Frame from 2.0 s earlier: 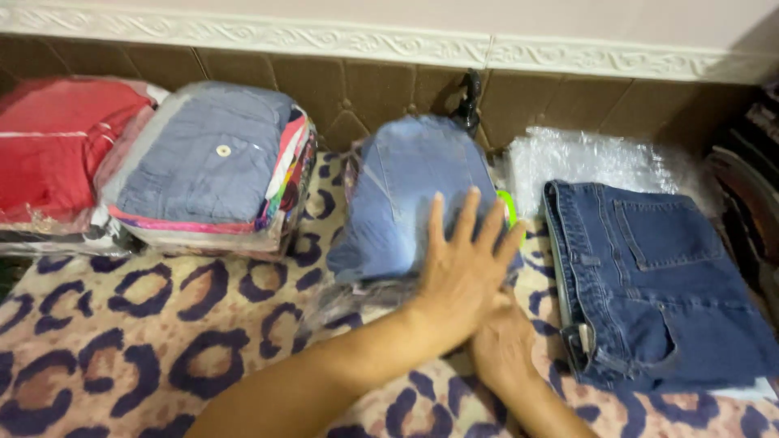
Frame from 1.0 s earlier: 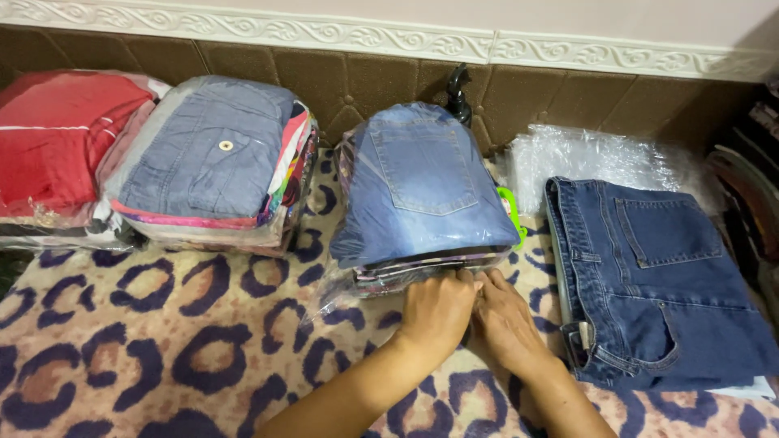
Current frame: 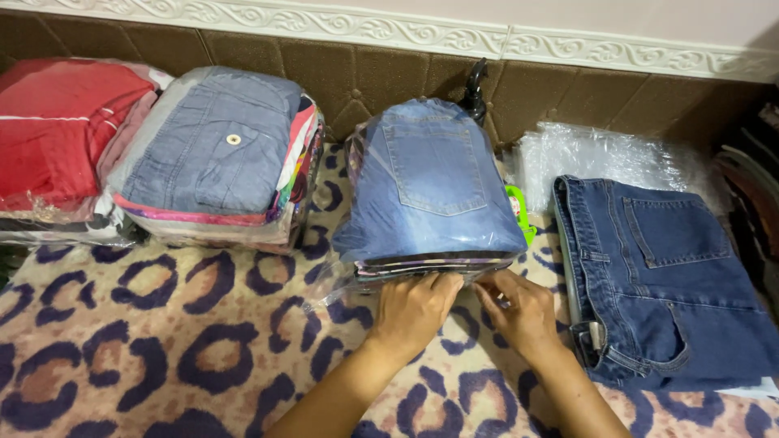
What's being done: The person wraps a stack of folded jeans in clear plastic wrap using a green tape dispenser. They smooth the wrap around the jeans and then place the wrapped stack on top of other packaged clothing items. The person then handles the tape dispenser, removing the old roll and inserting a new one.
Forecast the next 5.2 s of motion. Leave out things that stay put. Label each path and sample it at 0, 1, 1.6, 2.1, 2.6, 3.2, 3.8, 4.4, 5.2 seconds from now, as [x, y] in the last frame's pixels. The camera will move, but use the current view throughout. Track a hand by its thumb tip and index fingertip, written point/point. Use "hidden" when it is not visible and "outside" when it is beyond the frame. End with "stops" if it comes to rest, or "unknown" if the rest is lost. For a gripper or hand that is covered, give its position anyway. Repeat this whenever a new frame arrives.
left hand: [460, 282]/[449, 293] [460, 284]/[451, 290] [457, 284]/[455, 287] [458, 285]/[455, 287] [459, 283]/[458, 285] [461, 282]/[459, 285] [459, 281]/[458, 284] [458, 284]/[461, 286] [480, 295]/[468, 281]
right hand: [478, 289]/[480, 285] [552, 242]/[555, 234] [527, 225]/[526, 225] [526, 230]/[526, 233] [530, 248]/[533, 253] [536, 234]/[535, 238] [525, 251]/[531, 252] [546, 253]/[546, 260] [498, 306]/[500, 310]

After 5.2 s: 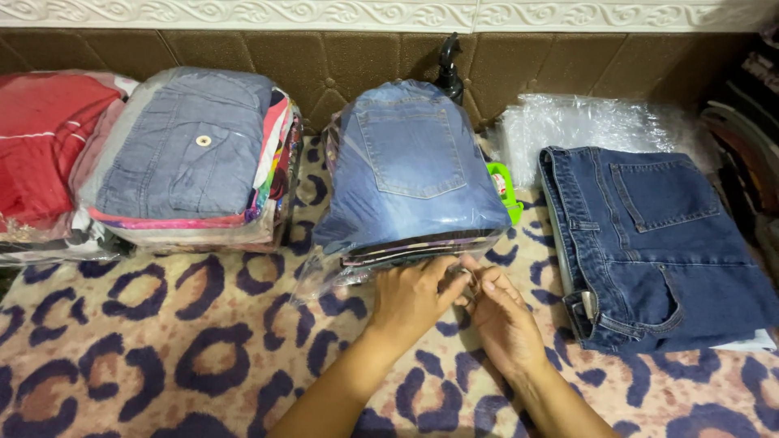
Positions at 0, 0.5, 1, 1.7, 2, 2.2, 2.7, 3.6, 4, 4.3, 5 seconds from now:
left hand: [466, 276]/[453, 263] [448, 264]/[442, 275] [446, 266]/[446, 264] [431, 270]/[429, 272] [457, 270]/[454, 217] [451, 260]/[458, 214] [454, 238]/[455, 215] [310, 292]/[305, 308] [374, 318]/[360, 335] [377, 329]/[365, 332] [364, 294]/[357, 307]
right hand: [484, 284]/[487, 288] [475, 287]/[470, 290] [460, 280]/[453, 278] [453, 263]/[441, 269] [451, 262]/[442, 257] [445, 260]/[431, 254] [432, 270]/[426, 260] [413, 296]/[401, 269] [383, 341]/[359, 290] [376, 336]/[381, 323] [363, 333]/[386, 314]

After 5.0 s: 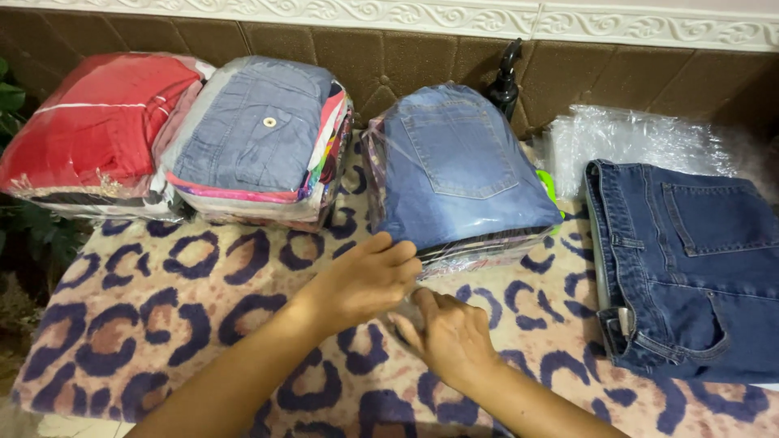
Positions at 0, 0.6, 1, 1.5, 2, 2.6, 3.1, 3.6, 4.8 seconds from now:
plastic-wrapped clothes stack topped with faded blue jeans: [460, 178] [460, 176] [460, 174] [451, 158] [452, 156] [453, 155] [451, 154] [452, 156] [441, 162]
left hand: [402, 279]/[394, 291] [413, 257]/[403, 256] [424, 280]/[424, 280] [408, 245]/[414, 241] [405, 236]/[423, 236] [411, 239]/[417, 236] [410, 238]/[417, 237] [417, 240]/[417, 239] [542, 240]/[553, 210]
right hand: [395, 318]/[418, 303] [441, 284]/[448, 285] [442, 273]/[454, 282] [424, 268]/[432, 258] [554, 216]/[548, 231] [553, 210]/[553, 208] [557, 212]/[558, 216] [553, 229]/[556, 232] [552, 234]/[554, 238]

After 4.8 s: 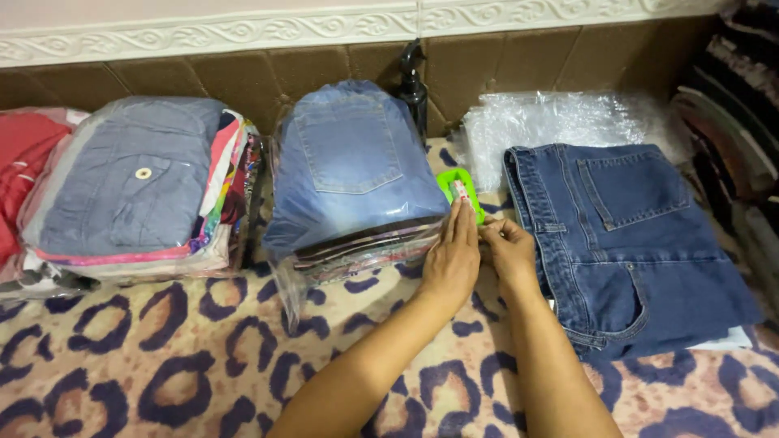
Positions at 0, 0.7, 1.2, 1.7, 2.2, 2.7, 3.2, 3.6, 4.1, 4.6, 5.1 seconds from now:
green tape dispenser: [460, 196] [460, 202] [443, 219] stops
left hand: [466, 242]/[470, 210] [468, 240]/[467, 213] [281, 350]/[288, 334] [300, 323]/[294, 323] [278, 307]/[283, 300] [289, 265]/[279, 272] [336, 285]/[332, 260] [328, 269]/[325, 258] [335, 272]/[336, 271] [332, 271]/[335, 270] [327, 269]/[334, 270]
right hand: [482, 229]/[485, 234] [490, 231]/[487, 233] [444, 251]/[450, 251] [308, 328]/[320, 296] [326, 302]/[319, 290] [356, 279]/[362, 271] [360, 275]/[366, 267] [364, 272]/[373, 264] [367, 282]/[374, 270] [357, 301]/[365, 291] [363, 282]/[370, 275]

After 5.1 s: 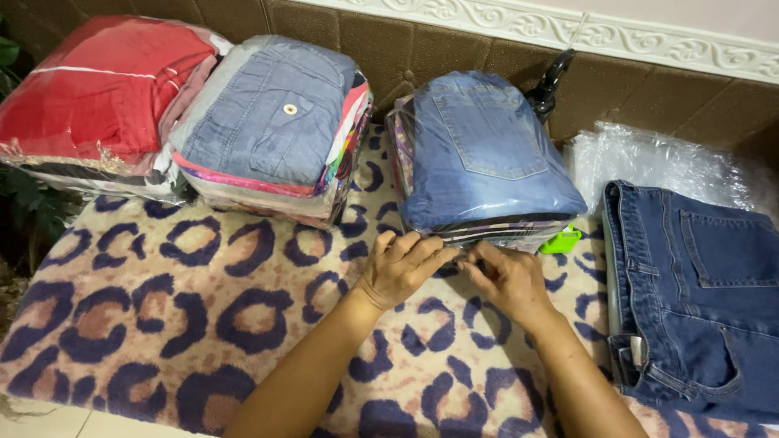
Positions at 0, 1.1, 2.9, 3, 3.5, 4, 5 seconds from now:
plastic-wrapped clothes stack topped with faded blue jeans: [487, 162] [485, 161] [477, 266] [476, 266] [355, 89] [271, 26] [221, 13]
left hand: [445, 247]/[450, 249] [477, 247]/[437, 202] [270, 93]/[337, 107] [263, 86]/[331, 100] [162, 82]/[223, 89] outside [59, 13]/[64, 5]
right hand: [463, 269]/[471, 264] [492, 252]/[517, 262] unknown

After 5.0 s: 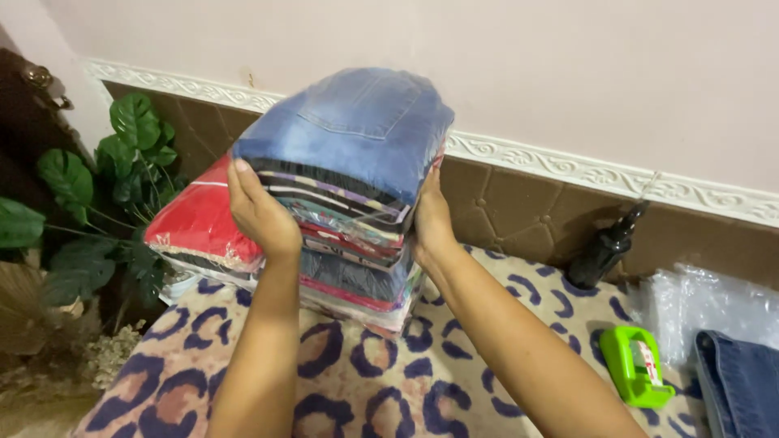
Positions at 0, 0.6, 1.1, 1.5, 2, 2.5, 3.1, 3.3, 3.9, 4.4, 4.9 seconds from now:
green tape dispenser: [635, 366] [635, 366] [618, 380] [607, 381] [609, 381] [608, 383] [622, 391] [622, 392] [637, 401] stops
small white and red tape roll: [644, 360] [644, 360] [620, 376] [607, 371] [605, 368] [603, 365] [632, 384] [639, 384] [600, 359] [631, 373] [636, 383]
left hand: [239, 163]/[239, 153] [501, 358]/[495, 314] [620, 436]/[598, 340] [612, 432]/[584, 338] [612, 430]/[596, 342] [614, 431]/[597, 343] outside/[596, 342] outside/[598, 347] [616, 378]/[597, 340] [629, 385]/[627, 355] [630, 390]/[631, 366]
right hand: [431, 157]/[418, 156] [561, 346]/[590, 307] [603, 404]/[657, 361] [608, 380]/[632, 370] [601, 370]/[615, 376] [604, 368]/[619, 373] [642, 390]/[649, 393] [656, 393]/[657, 398] [613, 377]/[617, 355] [637, 390]/[649, 376] [639, 404]/[656, 398]

